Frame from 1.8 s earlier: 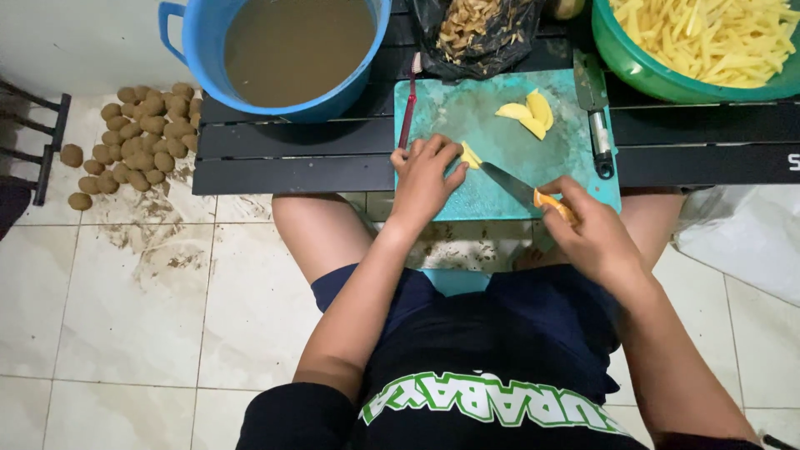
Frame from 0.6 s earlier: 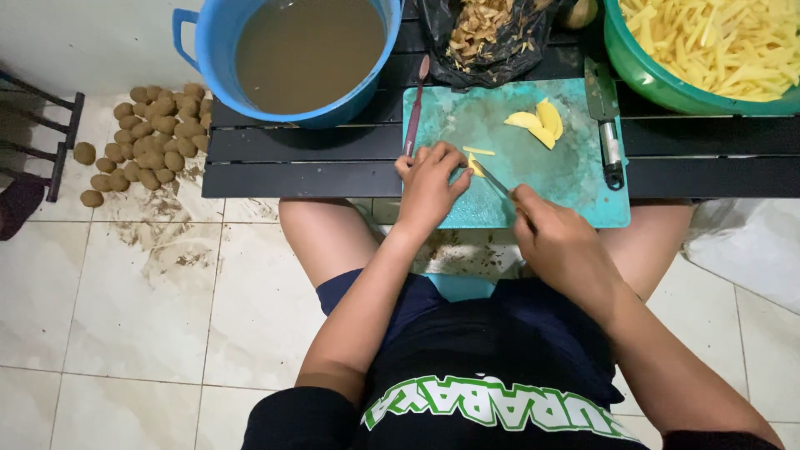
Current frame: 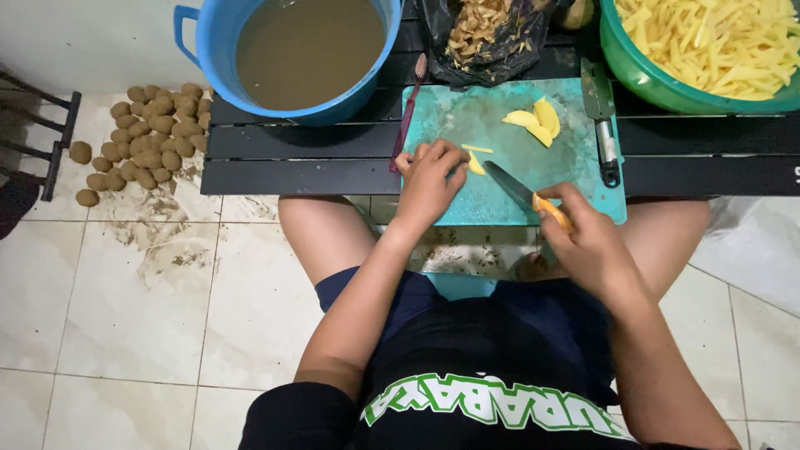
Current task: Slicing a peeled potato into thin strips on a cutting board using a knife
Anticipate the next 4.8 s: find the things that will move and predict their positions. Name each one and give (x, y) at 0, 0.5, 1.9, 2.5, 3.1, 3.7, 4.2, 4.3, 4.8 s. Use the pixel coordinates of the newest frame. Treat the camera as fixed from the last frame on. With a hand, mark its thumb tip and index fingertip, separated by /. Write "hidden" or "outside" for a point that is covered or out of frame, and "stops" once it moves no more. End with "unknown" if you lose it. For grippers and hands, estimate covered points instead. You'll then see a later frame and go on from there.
orange-handled knife: (528, 198) (531, 178) (533, 174) (724, 73) (720, 85) (583, 157) (534, 157) (530, 157) (520, 162)
thin potato strips: (475, 161) (472, 159) (483, 152) (738, 67) hidden hidden hidden hidden hidden
peeled potato wedge: (519, 117) (519, 117) (519, 117) (519, 117) (519, 117) (512, 125) (467, 129) (467, 128) (462, 146)
left hand: (466, 168)/(466, 164) (465, 173)/(468, 168) (469, 161)/(482, 129) (454, 138)/(454, 119) (478, 134)/(483, 116) (507, 133)/(509, 123) (470, 140)/(466, 111) (467, 142)/(463, 114) (471, 160)/(468, 137)
right hand: (544, 221)/(538, 199) (545, 205)/(541, 182) (553, 174)/(545, 168) (710, 82)/(728, 59) (708, 106)/(729, 87) (592, 181)/(599, 169) (545, 183)/(551, 169) (538, 183)/(545, 168) (521, 183)/(531, 170)

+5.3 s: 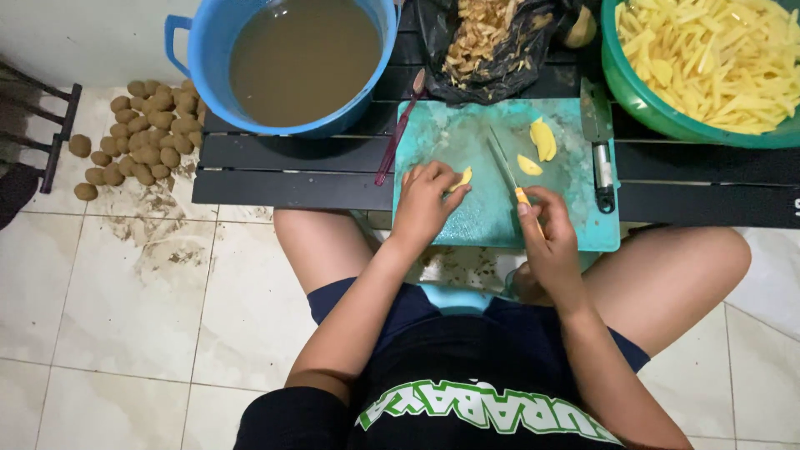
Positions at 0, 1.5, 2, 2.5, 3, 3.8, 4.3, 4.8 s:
orange-handled knife: (515, 185) (487, 217) (485, 214) (506, 207) (487, 214) (485, 215) (504, 213) (490, 222)
right hand: (524, 208)/(525, 192) (498, 236)/(496, 226) (494, 229)/(489, 222) (521, 223)/(515, 214) (495, 229)/(493, 219) (488, 232)/(490, 222) (518, 227)/(511, 220) (499, 244)/(498, 233)

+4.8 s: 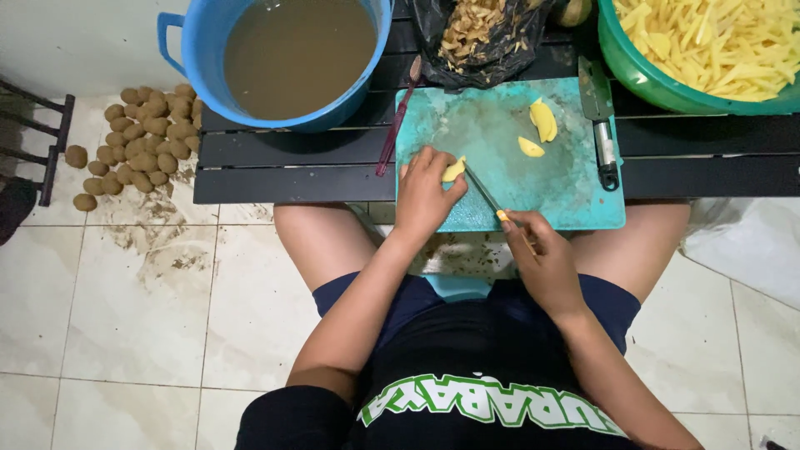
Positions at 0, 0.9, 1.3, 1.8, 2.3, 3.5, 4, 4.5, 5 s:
orange-handled knife: (494, 205) (486, 207) (489, 204) (495, 198) (487, 195) (537, 203) (518, 182) (532, 194) (547, 211)
peeled potato wedge: (454, 170) (453, 171) (453, 171) (454, 170) (452, 172) hidden hidden (434, 165) (432, 165)
left hand: (461, 182)/(452, 168) (461, 179)/(454, 166) (461, 180)/(453, 165) (462, 181)/(455, 166) (460, 180)/(455, 166) (436, 169)/(446, 160) stops
right hand: (504, 227)/(503, 216) (494, 224)/(492, 220) (495, 223)/(496, 217) (509, 216)/(504, 206) (493, 214)/(493, 202) (557, 215)/(545, 209) (543, 182)/(529, 182) (559, 196)/(543, 191) (585, 212)/(568, 208)

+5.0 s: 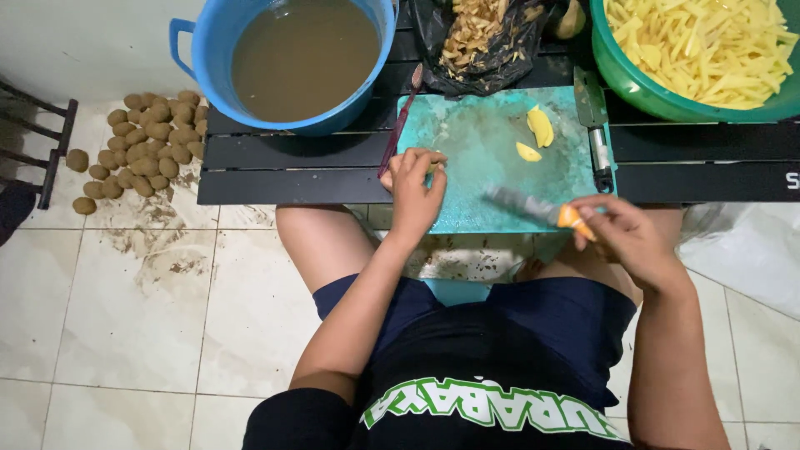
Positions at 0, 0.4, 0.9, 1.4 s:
orange-handled knife: (548, 211) (555, 140) (481, 119) (487, 109)
right hand: (585, 213)/(568, 209) (576, 169)/(576, 162) (494, 134)/(498, 128) (491, 133)/(496, 110)

